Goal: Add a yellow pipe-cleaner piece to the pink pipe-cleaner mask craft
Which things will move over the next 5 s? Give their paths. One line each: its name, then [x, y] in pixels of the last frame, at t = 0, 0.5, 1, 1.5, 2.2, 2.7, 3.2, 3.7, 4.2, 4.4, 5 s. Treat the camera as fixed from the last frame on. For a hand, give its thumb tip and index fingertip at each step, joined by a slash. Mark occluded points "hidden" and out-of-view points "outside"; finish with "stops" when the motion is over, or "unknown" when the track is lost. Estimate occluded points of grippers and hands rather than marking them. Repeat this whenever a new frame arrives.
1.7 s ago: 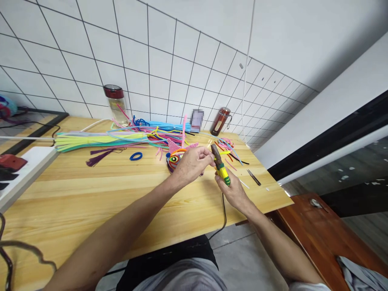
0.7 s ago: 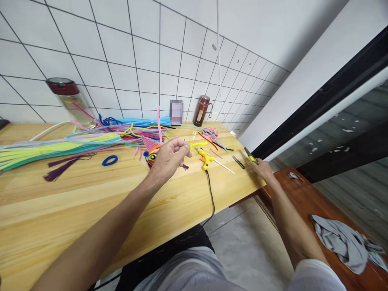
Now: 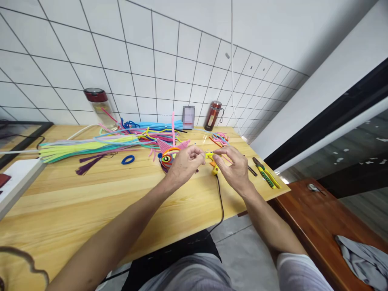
short yellow pipe-cleaner piece: [208, 154] [206, 153] [205, 158] [201, 152] [199, 150] [197, 156] [186, 161] [185, 165] [180, 165] [180, 165] [182, 168]
yellow pipe-cleaner offcut: [218, 154] [220, 155] [218, 161] hidden hidden [235, 146] stops
left hand: [205, 156]/[202, 158] [203, 157]/[202, 157] [200, 156]/[200, 158] [199, 150]/[198, 153] [199, 151]/[195, 154] [197, 155]/[194, 162] [189, 163]/[186, 161] [181, 167]/[184, 168] [180, 164]/[177, 168] [181, 164]/[177, 169] [182, 167]/[178, 171]
right hand: [215, 154]/[213, 155] [213, 152]/[212, 156] [209, 156]/[208, 159] [235, 137]/[232, 137] [220, 139]/[218, 139] [197, 154]/[200, 157] [187, 159]/[188, 163] [183, 164]/[185, 169] [181, 168]/[182, 163] [180, 168]/[180, 164] [181, 169]/[181, 167]

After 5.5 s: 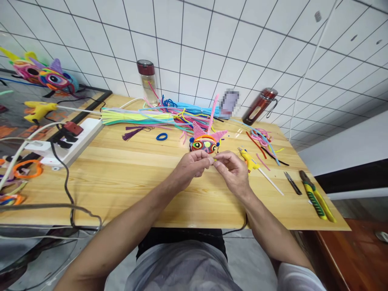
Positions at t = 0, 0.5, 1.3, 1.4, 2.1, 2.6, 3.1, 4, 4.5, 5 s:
short yellow pipe-cleaner piece: [214, 160] [214, 159] [206, 173] [206, 172] [208, 157] [208, 157] [203, 156] [208, 152] stops
left hand: [217, 160]/[209, 163] [217, 157]/[208, 163] [204, 172]/[202, 176] [206, 172]/[203, 174] [205, 160]/[207, 159] [204, 161]/[207, 163] [200, 157]/[200, 161] [195, 154]/[190, 141] [206, 152]/[196, 129] [205, 151]/[197, 131]
right hand: [214, 161]/[214, 159] [210, 162]/[214, 162] [207, 173]/[207, 175] [208, 172]/[208, 175] [208, 157]/[210, 159] [206, 160]/[209, 155] [209, 158]/[209, 158] [211, 152]/[210, 155] stops

